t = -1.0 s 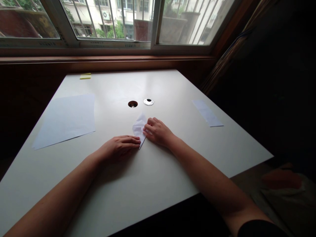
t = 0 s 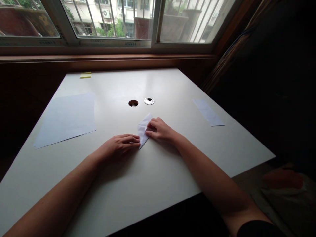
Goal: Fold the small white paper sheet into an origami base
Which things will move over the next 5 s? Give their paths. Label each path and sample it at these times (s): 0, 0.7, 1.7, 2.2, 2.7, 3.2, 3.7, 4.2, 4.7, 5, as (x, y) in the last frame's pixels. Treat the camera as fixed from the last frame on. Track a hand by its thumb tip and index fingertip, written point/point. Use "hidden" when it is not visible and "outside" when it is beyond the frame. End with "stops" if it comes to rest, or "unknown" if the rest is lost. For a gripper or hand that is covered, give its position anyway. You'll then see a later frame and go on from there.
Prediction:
left hand: (133, 149)/(143, 147) (133, 150)/(144, 147) (133, 151)/(144, 151) (134, 152)/(143, 151) (134, 152)/(143, 150) (133, 151)/(144, 149) (134, 153)/(144, 151) (135, 153)/(145, 151) stops
right hand: (147, 133)/(149, 131) (146, 131)/(150, 131) (147, 130)/(149, 131) (148, 139)/(149, 135) (142, 145)/(143, 144) (142, 144)/(142, 143) (143, 143)/(141, 140) (149, 131)/(144, 125) (150, 129)/(146, 123) (151, 129)/(145, 121)

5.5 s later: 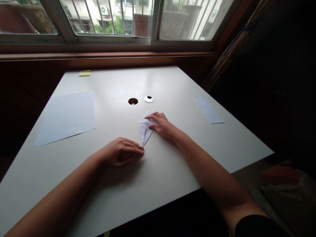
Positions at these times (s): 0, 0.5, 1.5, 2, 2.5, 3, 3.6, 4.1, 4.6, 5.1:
left hand: (133, 158)/(146, 155) (137, 150)/(147, 142) (135, 150)/(143, 151) (136, 139)/(142, 132) (136, 142)/(142, 133) (137, 144)/(145, 137) (137, 144)/(146, 138) (140, 151)/(148, 147) (141, 157)/(150, 155) (140, 155)/(151, 149)
right hand: (150, 127)/(145, 119) (149, 128)/(144, 121) (145, 125)/(145, 119) (144, 126)/(144, 119) (144, 126)/(144, 118) (142, 128)/(144, 118) (146, 128)/(144, 118) stops

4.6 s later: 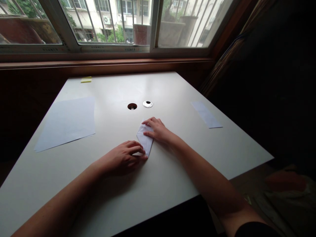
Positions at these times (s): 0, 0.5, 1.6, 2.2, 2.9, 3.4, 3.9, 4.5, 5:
folded white origami paper: (145, 139) (145, 139) (145, 139) (140, 138) (144, 145) (141, 141) (137, 134) (135, 136) (134, 138)
left hand: (139, 162)/(148, 161) (138, 160)/(149, 155) (138, 151)/(144, 139) (136, 146)/(138, 131) (135, 145)/(137, 143) (132, 141)/(137, 133) (130, 138)/(132, 134) (132, 143)/(133, 133) (132, 146)/(135, 133)
right hand: (145, 133)/(142, 124) (145, 133)/(142, 125) (146, 126)/(143, 123) (145, 137)/(143, 132) (148, 145)/(144, 142) (148, 137)/(148, 137) (145, 132)/(145, 135) (142, 138)/(141, 139) (142, 138)/(140, 140)

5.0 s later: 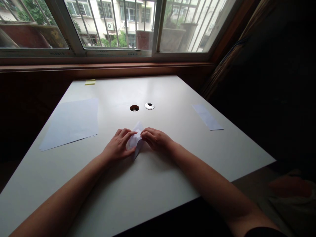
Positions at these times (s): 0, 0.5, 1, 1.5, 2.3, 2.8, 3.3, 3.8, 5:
folded white origami paper: (137, 139) (137, 142) (138, 138) (138, 142) (141, 130) (142, 129) (142, 129) (144, 129) (144, 132)
left hand: (134, 147)/(138, 133) (137, 146)/(132, 141) (130, 142)/(135, 139) (131, 140)/(136, 138) (131, 135)/(131, 132) (133, 138)/(132, 136) (132, 137)/(132, 136) (131, 136)/(133, 136) (133, 142)/(136, 134)
right hand: (144, 139)/(143, 140) (144, 140)/(143, 140) (149, 137)/(147, 137) (141, 149)/(145, 147) (147, 138)/(145, 140) (147, 138)/(146, 138) (146, 138)/(146, 138) (145, 136)/(140, 130) (146, 133)/(142, 132)

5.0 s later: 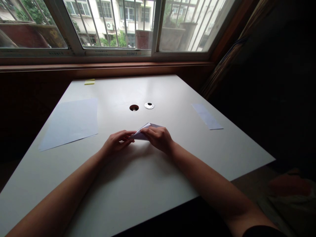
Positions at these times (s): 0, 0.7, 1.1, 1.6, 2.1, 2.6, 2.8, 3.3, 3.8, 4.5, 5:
folded white origami paper: (143, 132) (143, 135) (143, 135) (142, 134) (141, 134) (140, 136) (139, 135) (137, 136) (135, 137) (135, 129) (138, 124)
left hand: (133, 142)/(136, 133) (132, 141)/(135, 134) (131, 140)/(134, 135) (130, 138)/(132, 133) (129, 135)/(131, 132) (131, 137)/(133, 135) (132, 137)/(133, 135) (129, 135)/(130, 133) (130, 137)/(131, 134) (127, 132)/(126, 130) (124, 130)/(124, 127)
right hand: (145, 133)/(142, 132) (146, 131)/(144, 132) (146, 132)/(143, 132) (147, 131)/(145, 132) (146, 131)/(146, 132) (144, 135)/(142, 136) (145, 133)/(143, 133) (145, 139)/(143, 138) (135, 143)/(132, 137) (141, 136)/(140, 135) (151, 126)/(153, 128)

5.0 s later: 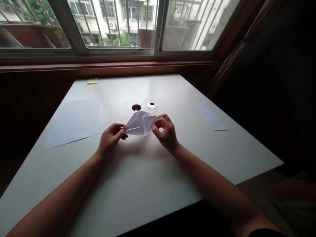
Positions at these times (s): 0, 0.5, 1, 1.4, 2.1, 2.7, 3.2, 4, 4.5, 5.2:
folded white origami paper: (140, 124) (138, 128) (139, 129) (139, 124) (143, 126) (140, 127) (139, 127) (142, 126) (142, 130) (143, 131)
left hand: (126, 130)/(126, 127) (130, 133)/(129, 128) (132, 138)/(132, 132) (128, 132)/(127, 127) (130, 134)/(130, 129) (130, 134)/(130, 129) (130, 134)/(129, 128) (129, 132)/(130, 126) (130, 136)/(134, 125) (136, 142)/(134, 140)
right hand: (154, 126)/(155, 128) (144, 134)/(145, 123) (136, 139)/(137, 136) (149, 128)/(151, 128) (147, 128)/(149, 127) (144, 130)/(145, 130) (145, 129)/(146, 130) (150, 126)/(153, 117) (150, 128)/(150, 120) (149, 131)/(148, 118)

